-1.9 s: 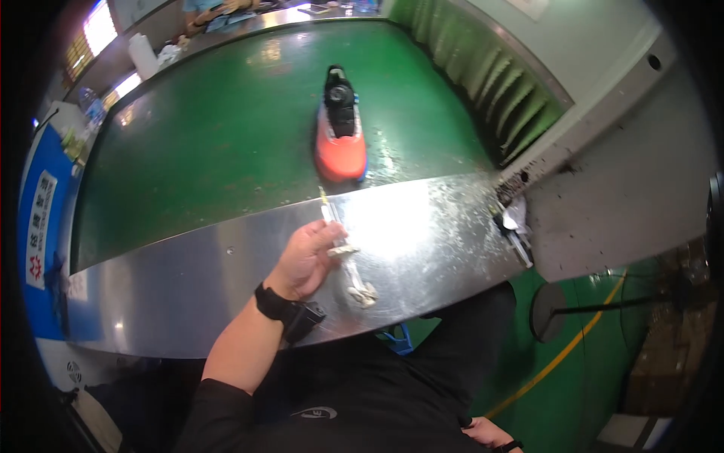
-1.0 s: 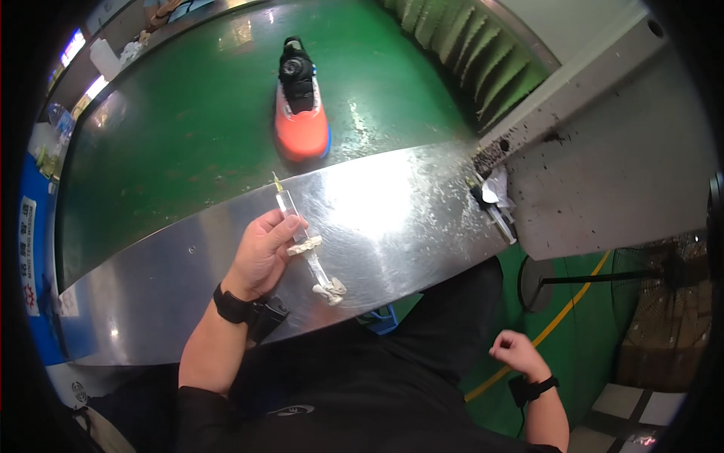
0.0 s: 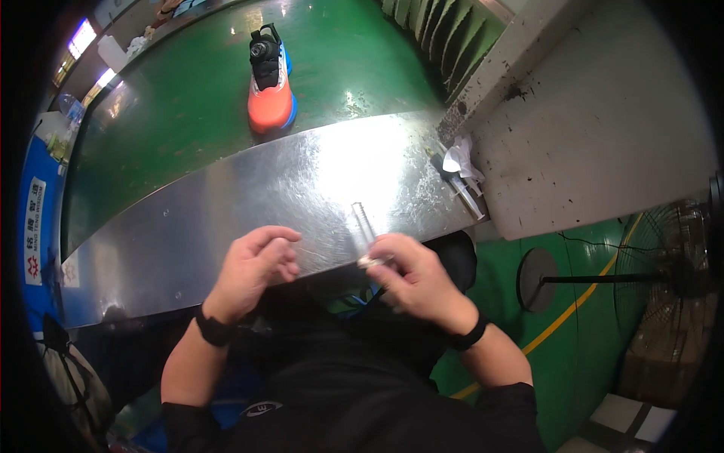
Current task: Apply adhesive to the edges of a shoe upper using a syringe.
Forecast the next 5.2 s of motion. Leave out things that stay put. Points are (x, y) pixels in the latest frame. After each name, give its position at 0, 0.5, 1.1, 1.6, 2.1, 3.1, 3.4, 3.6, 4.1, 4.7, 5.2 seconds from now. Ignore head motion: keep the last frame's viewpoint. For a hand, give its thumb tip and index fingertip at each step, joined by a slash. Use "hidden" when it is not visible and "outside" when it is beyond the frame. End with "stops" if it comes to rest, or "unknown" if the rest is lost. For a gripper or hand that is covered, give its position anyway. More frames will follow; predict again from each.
clear syringe with yellow needle and wrapped plunger: (369, 249) (447, 213) (451, 206) (417, 201) (403, 180) (405, 162) (414, 180) stops
left hand: (282, 240)/(295, 239) (226, 274)/(236, 270) (223, 278)/(230, 272) (207, 191)/(220, 188) (193, 150)/(206, 151) (195, 157)/(208, 160) (194, 159)/(207, 160) (193, 159)/(206, 160) (192, 161)/(205, 161) (192, 161)/(204, 161) (207, 160)/(218, 159)
right hand: (374, 270)/(375, 257) (450, 243)/(453, 234) (457, 233)/(459, 225) (420, 224)/(424, 213) (402, 194)/(409, 186) (407, 179)/(414, 170) (407, 160)/(413, 152) (395, 122)/(400, 124) (396, 122)/(399, 125) (376, 81)/(381, 86) (306, 72)/(310, 34)

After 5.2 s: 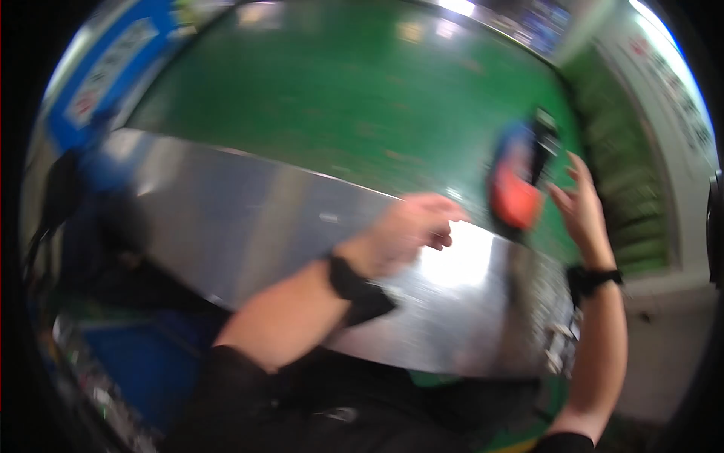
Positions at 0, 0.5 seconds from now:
left hand: (456, 215)/(461, 218) (482, 213)/(483, 221)
right hand: (551, 188)/(571, 154) (544, 149)/(567, 121)

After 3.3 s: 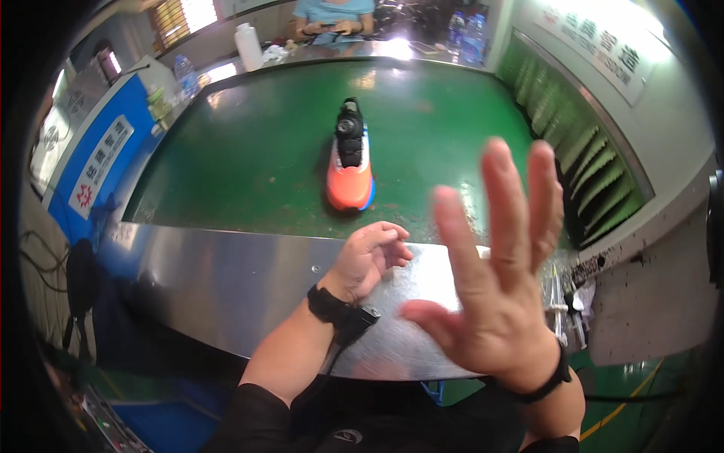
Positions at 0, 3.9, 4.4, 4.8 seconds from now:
left hand: (393, 233)/(403, 235) (416, 239)/(423, 242) (410, 232)/(417, 238) (418, 236)/(421, 240)

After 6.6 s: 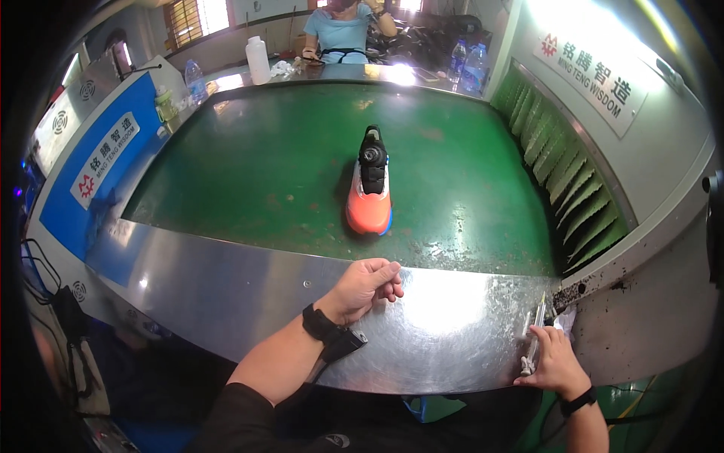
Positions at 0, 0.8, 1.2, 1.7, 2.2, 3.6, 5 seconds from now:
clear syringe with yellow needle and wrapped plunger: (535, 337) (487, 347) (487, 347) (487, 347) (487, 347) (478, 348) (474, 363)
left hand: (395, 264)/(397, 278) (397, 283)/(400, 257) (402, 276)/(408, 256) (404, 278)/(411, 270) (396, 258)/(403, 272) (405, 264)/(412, 275) (401, 257)/(411, 270)
right hand: (518, 386)/(537, 328) (561, 447)/(630, 264) (645, 406)/(647, 390) (521, 362)/(537, 336) (494, 367)/(518, 330) (474, 391)/(500, 331) (471, 390)/(493, 350)

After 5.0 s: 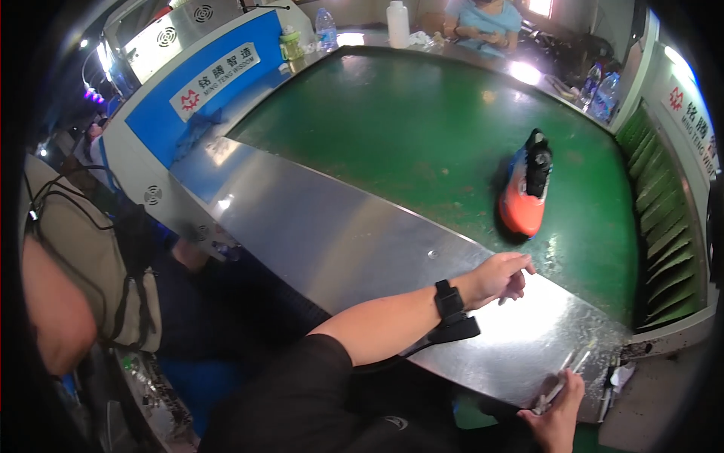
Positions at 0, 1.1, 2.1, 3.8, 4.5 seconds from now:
clear syringe with yellow needle and wrapped plunger: (560, 382) (577, 370) (564, 357) (562, 367) (569, 370)
left hand: (527, 259)/(531, 274) (519, 264)/(519, 273) (505, 246)/(506, 252) (509, 251)/(515, 258) (509, 251)/(514, 260)
right hand: (529, 410)/(565, 377) (521, 396)/(573, 366) (508, 392)/(570, 357) (515, 390)/(582, 362) outside

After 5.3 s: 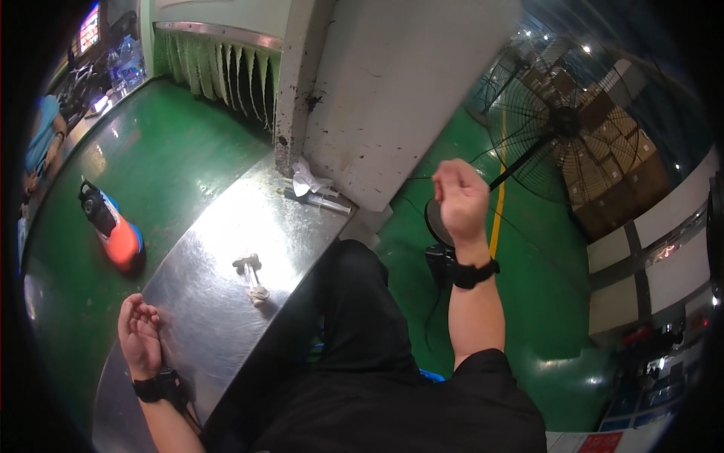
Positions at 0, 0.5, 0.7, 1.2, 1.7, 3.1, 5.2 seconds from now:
right hand: (442, 166)/(437, 178) (481, 175)/(469, 167) (431, 162)/(441, 155) (412, 166)/(419, 178) (364, 200)/(362, 191) (265, 269)/(245, 254) (262, 328)/(228, 269)

